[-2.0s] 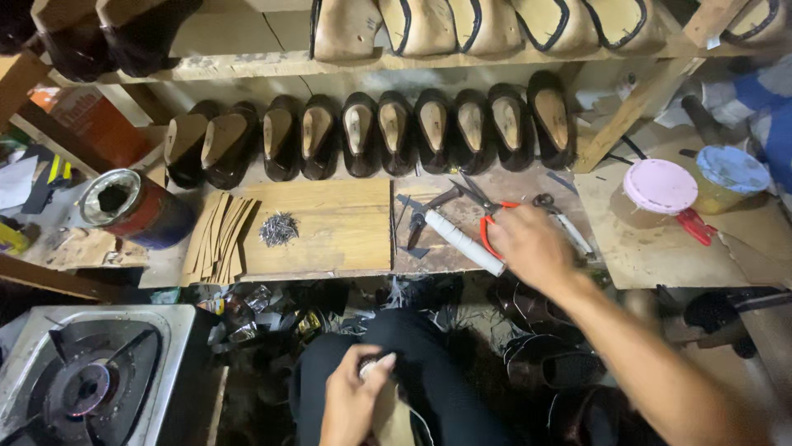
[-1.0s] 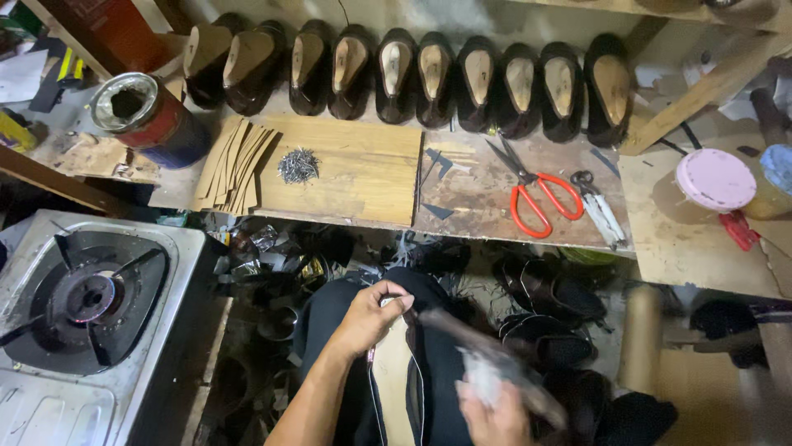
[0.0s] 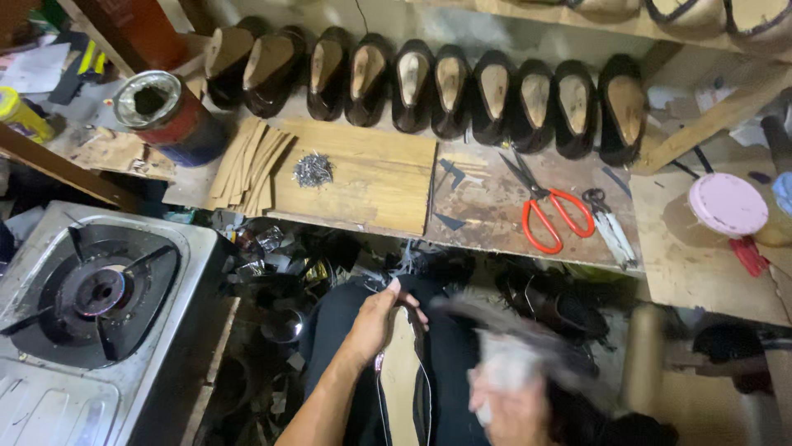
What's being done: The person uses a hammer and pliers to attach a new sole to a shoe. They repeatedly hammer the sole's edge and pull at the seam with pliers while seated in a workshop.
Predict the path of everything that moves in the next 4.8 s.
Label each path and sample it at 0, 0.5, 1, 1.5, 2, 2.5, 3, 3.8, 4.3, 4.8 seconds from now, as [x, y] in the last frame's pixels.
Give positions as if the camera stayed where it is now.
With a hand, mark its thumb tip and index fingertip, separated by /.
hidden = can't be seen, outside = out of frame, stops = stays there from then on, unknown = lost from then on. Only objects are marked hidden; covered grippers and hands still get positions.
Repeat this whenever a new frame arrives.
hammer with white-wrapped handle: [510, 359] [446, 352] [444, 325] [501, 360] [447, 356] [474, 226] [494, 247] stops
dark brown shoe on a last: [402, 378] [384, 378] [382, 373] [381, 375] [374, 381] [365, 400] [362, 332] [324, 340] [377, 406] outside
left hand: [398, 273]/[421, 299] [390, 272]/[415, 301] [384, 272]/[410, 308] [379, 281]/[411, 310] [378, 282]/[409, 297] [372, 329]/[400, 317] [320, 263]/[352, 241] [308, 289]/[348, 276] [371, 330]/[400, 344] [440, 388]/[439, 376]
right hand: [487, 374]/[503, 315] [448, 381]/[456, 343] [452, 361]/[458, 334] [478, 384]/[485, 333] [448, 379]/[454, 354] [476, 258]/[483, 227] [410, 370]/[408, 340] [414, 392]/[410, 369] [467, 387]/[472, 360] outside

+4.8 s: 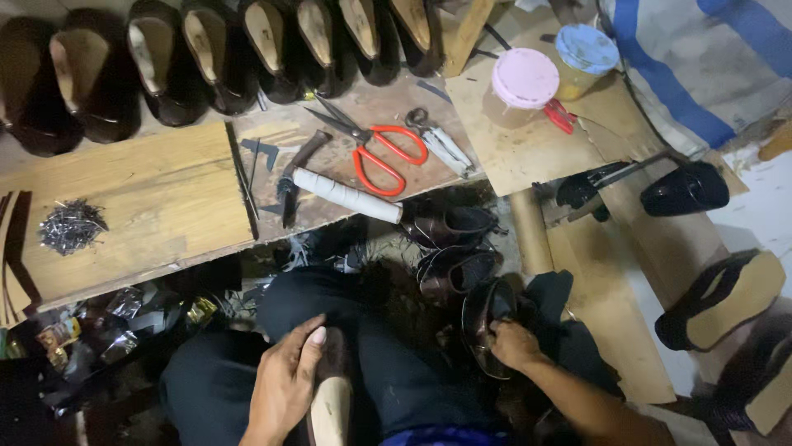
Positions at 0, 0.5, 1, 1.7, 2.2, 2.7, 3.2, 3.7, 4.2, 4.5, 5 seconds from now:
dark brown shoe on a last: [330, 396] [291, 393] hidden hidden hidden outside outside outside [307, 388] [258, 403] [289, 407]
dark brown leather shoe upper: [490, 325] [462, 314] [426, 239] [226, 271] [267, 253] outside hidden hidden hidden hidden hidden
dark brown leather shoe upper: [483, 332] [444, 309] [361, 294] [276, 332] [214, 333] hidden hidden hidden hidden hidden hidden
left hand: [317, 334]/[319, 322] [302, 344]/[301, 328] [355, 374]/[320, 310] [274, 379]/[253, 335] [199, 421]/[200, 370] outside unknown
right hand: [475, 331]/[480, 319] [445, 289]/[452, 283] [438, 311]/[414, 290] [254, 282]/[218, 266] [250, 255]/[234, 249] [30, 255]/outside unknown

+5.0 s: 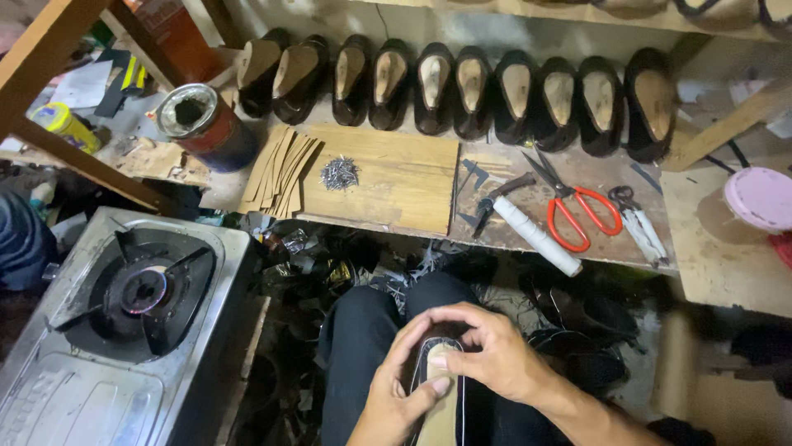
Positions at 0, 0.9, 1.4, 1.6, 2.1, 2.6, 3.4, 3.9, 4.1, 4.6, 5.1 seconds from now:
dark brown shoe on a last: [438, 396] [454, 395] [444, 397] [435, 394] [450, 395] [453, 400] [471, 403] [442, 401] [430, 400] [420, 392] [437, 404]
pliers with white-wrapped handles: [639, 225] [639, 225] [639, 225] [639, 225] [653, 230] [709, 267] [524, 400] [477, 377] [480, 349] [386, 192] [486, 409]
left hand: [442, 386]/[429, 324] [457, 377]/[434, 318] [446, 378]/[425, 325] [438, 378]/[412, 320] [455, 375]/[428, 318] [453, 384]/[426, 325] [477, 398]/[453, 325] [444, 376]/[419, 324] [431, 374]/[410, 324] [423, 372]/[402, 328] [448, 401]/[425, 344]
right hand: [437, 357]/[430, 317] [462, 353]/[453, 332] [500, 279]/[507, 274] [613, 217]/[637, 196] [621, 220]/[631, 193] [719, 275]/[726, 240] [517, 412]/[510, 417] [473, 388]/[475, 377] [486, 366]/[486, 353] [399, 203]/[400, 200] [499, 422]/[499, 434]

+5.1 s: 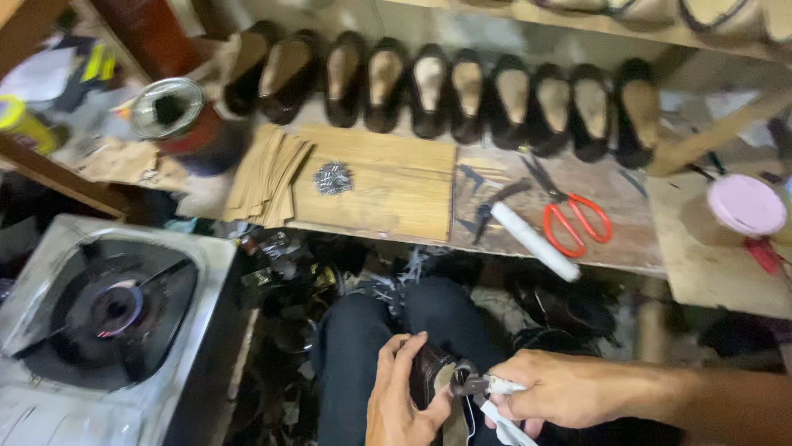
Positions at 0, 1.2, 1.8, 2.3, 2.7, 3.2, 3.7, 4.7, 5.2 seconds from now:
dark brown shoe on a last: [439, 396] [454, 388] [452, 393] [454, 416] [459, 423] [458, 415] [447, 417] [446, 414] [459, 413]
pliers with white-wrapped handles: [491, 398] [495, 380] [479, 383] [514, 422] [546, 424] [526, 422] [498, 444] [496, 431] [533, 436]
left hand: [446, 393]/[421, 338] [459, 374]/[437, 321] [440, 370]/[429, 332] [438, 407]/[440, 355] [446, 419]/[448, 362] [458, 413]/[440, 353] [433, 413]/[424, 368] [442, 405]/[434, 363] [467, 424]/[459, 365]
right hand: [501, 411]/[499, 422] [474, 379]/[472, 367] [464, 389]/[461, 386] [506, 425]/[481, 417] [523, 421]/[515, 432] [493, 413]/[483, 418] outside/[468, 445] [471, 440]/[458, 437] [510, 436]/[489, 425]

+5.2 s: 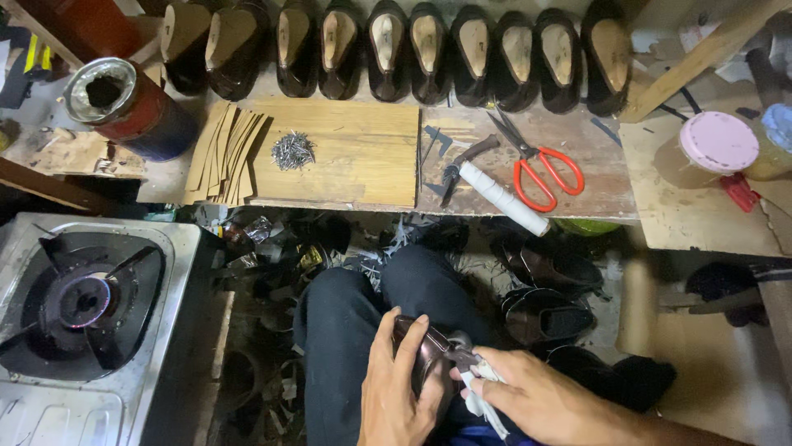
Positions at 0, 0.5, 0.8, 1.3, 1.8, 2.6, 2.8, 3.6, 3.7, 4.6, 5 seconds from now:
dark brown shoe on a last: [424, 365] [423, 370] [418, 396] [417, 373] [448, 364] [439, 364] [445, 368] [449, 388] [447, 414] [441, 390] [453, 400]
pliers with white-wrapped handles: [478, 375] [462, 383] [459, 428] [463, 397] [499, 384] [491, 402] [493, 392] [523, 416] [514, 427] [499, 403] [497, 393]
left hand: [434, 375]/[422, 319] [427, 374]/[417, 324] [424, 406]/[402, 354] [418, 382]/[393, 326] [451, 391]/[432, 316] [439, 385]/[415, 316] [443, 392]/[424, 321] [446, 420]/[411, 338] [428, 417]/[420, 355] [424, 390]/[424, 367] [425, 421]/[422, 349]
right hand: [474, 383]/[456, 375] [457, 393]/[451, 363] [453, 427]/[449, 393] [470, 411]/[451, 398] [500, 396]/[480, 360] [497, 415]/[477, 403] [495, 404]/[481, 395] [503, 407]/[492, 382] [511, 415]/[503, 391] [481, 403]/[481, 380] [516, 409]/[512, 389]

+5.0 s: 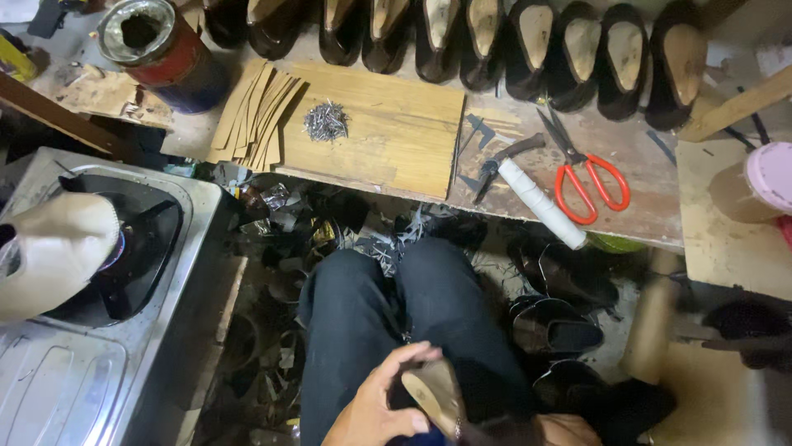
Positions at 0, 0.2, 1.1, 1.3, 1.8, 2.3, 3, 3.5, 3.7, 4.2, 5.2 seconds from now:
dark brown shoe on a last: [458, 406] [459, 386] [400, 332] [352, 318] [68, 229] [24, 227] [52, 236] [389, 291] [405, 291] [411, 284] [423, 282]
pliers with white-wrapped handles: [501, 403] [501, 398] [501, 378] [473, 362] [461, 353] [463, 351] [459, 353] [457, 366] [442, 360] [431, 325] [453, 321]
left hand: [427, 423]/[431, 348] [421, 413]/[436, 326] [376, 372]/[379, 318] [335, 373]/[320, 313] [145, 277]/[3, 263] [52, 293]/outside [52, 278]/[29, 236] [365, 317]/[353, 275] [393, 312]/[377, 271] [390, 321]/[390, 278] [400, 307]/[410, 261]
right hand: [516, 420]/[513, 399] [525, 414]/[519, 396] [502, 390]/[488, 383] [464, 365]/[460, 369] [442, 360]/[441, 347] [447, 350]/[446, 339] [451, 361]/[448, 350] [451, 383]/[450, 386] [441, 368]/[439, 371] [435, 338]/[428, 313] [451, 330]/[444, 329]

